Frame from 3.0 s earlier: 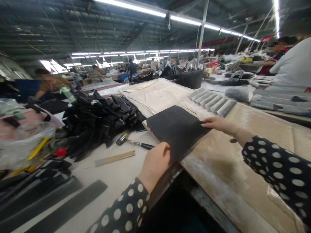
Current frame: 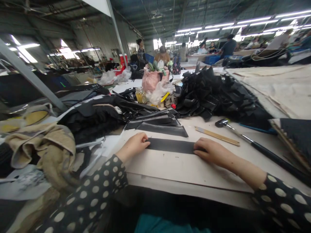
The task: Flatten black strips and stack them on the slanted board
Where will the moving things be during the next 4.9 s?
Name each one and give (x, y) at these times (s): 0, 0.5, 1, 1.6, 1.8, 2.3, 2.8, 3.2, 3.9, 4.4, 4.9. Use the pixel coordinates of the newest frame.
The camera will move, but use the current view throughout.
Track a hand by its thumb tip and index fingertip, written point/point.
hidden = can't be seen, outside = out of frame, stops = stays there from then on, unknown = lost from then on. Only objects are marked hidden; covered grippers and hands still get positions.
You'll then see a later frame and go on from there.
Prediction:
right hand: (197, 151)/(196, 152) (196, 151)/(194, 148) (197, 148)/(199, 148) (198, 146)/(205, 152) (197, 146)/(205, 152) (198, 146)/(205, 151) (198, 146)/(204, 147) (202, 148)/(203, 149) (199, 149)/(201, 146) (197, 145)/(199, 148) (196, 146)/(198, 149)

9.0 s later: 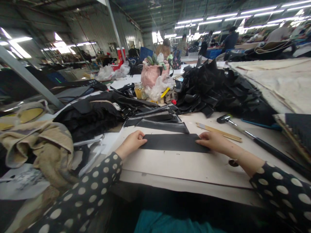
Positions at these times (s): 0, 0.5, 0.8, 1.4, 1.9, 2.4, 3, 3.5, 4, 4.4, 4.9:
black strip: (171, 142) (170, 141) (168, 141) (168, 141) (170, 148) (170, 148) (171, 148) (171, 148) (169, 147) (177, 146) outside
left hand: (146, 140)/(143, 137) (147, 141)/(144, 137) (146, 141)/(144, 137) (146, 140)/(144, 137) (146, 144)/(144, 140) (147, 144)/(144, 140) (146, 145)/(146, 140) (145, 145)/(146, 141) (144, 145)/(145, 145) unknown
right hand: (196, 141)/(200, 143) (197, 141)/(200, 142) (196, 139)/(201, 143) (195, 138)/(200, 140) (200, 149)/(205, 150) (200, 148)/(205, 149) (200, 148)/(201, 144) (200, 148)/(200, 144) (201, 148)/(193, 143) (265, 160)/(251, 153) outside

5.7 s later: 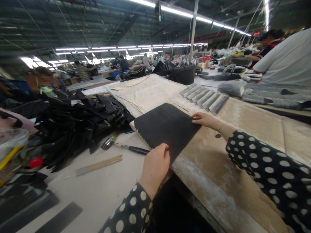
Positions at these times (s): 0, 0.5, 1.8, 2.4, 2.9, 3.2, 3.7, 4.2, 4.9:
black strip: (56, 221) (56, 221) (56, 221) (63, 225) (77, 222) (141, 190) (193, 150) (185, 143) (193, 138)
left hand: (167, 152)/(169, 149) (166, 152)/(168, 151) outside outside outside outside (176, 168)/(174, 176) (170, 151)/(167, 156) (177, 160)/(177, 162)
right hand: (192, 122)/(191, 118) (192, 121)/(193, 116) (162, 151)/(158, 133) outside/(54, 221) outside/(84, 221) (157, 177)/(164, 175) (207, 130)/(210, 133) (200, 124)/(202, 127) unknown

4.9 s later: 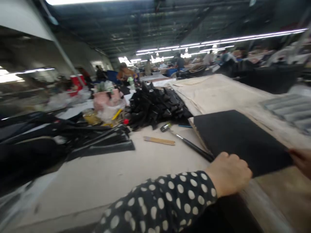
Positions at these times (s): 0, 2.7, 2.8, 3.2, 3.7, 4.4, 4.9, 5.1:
white paper notebook: hidden outside outside outside outside (9, 145) (94, 155) (98, 159)
left hand: (247, 175)/(243, 177) outside outside unknown

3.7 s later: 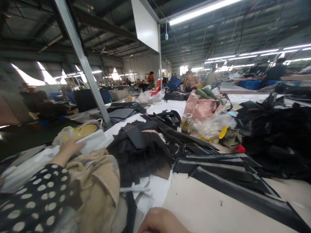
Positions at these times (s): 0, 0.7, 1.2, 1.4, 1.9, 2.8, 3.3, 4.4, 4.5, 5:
white paper notebook: (93, 142) (205, 156) (241, 198) (243, 209) (239, 202) outside outside (249, 204) (247, 203) (294, 226)
left hand: (86, 139)/(83, 140) (167, 123)/(164, 112) (214, 158)/(211, 157) (219, 164)/(215, 163) (218, 165)/(215, 163) (239, 180)/(246, 185) (238, 181)/(241, 189) (231, 172)/(230, 167) (230, 171)/(229, 165) (244, 186)/(241, 180)
right hand: outside (202, 212)/(192, 208) (284, 189)/(250, 186) (276, 191)/(251, 182) (276, 191)/(254, 179) (309, 186)/(285, 173) (285, 198)/(262, 179) (298, 192)/(288, 171) (295, 194)/(289, 170) outside

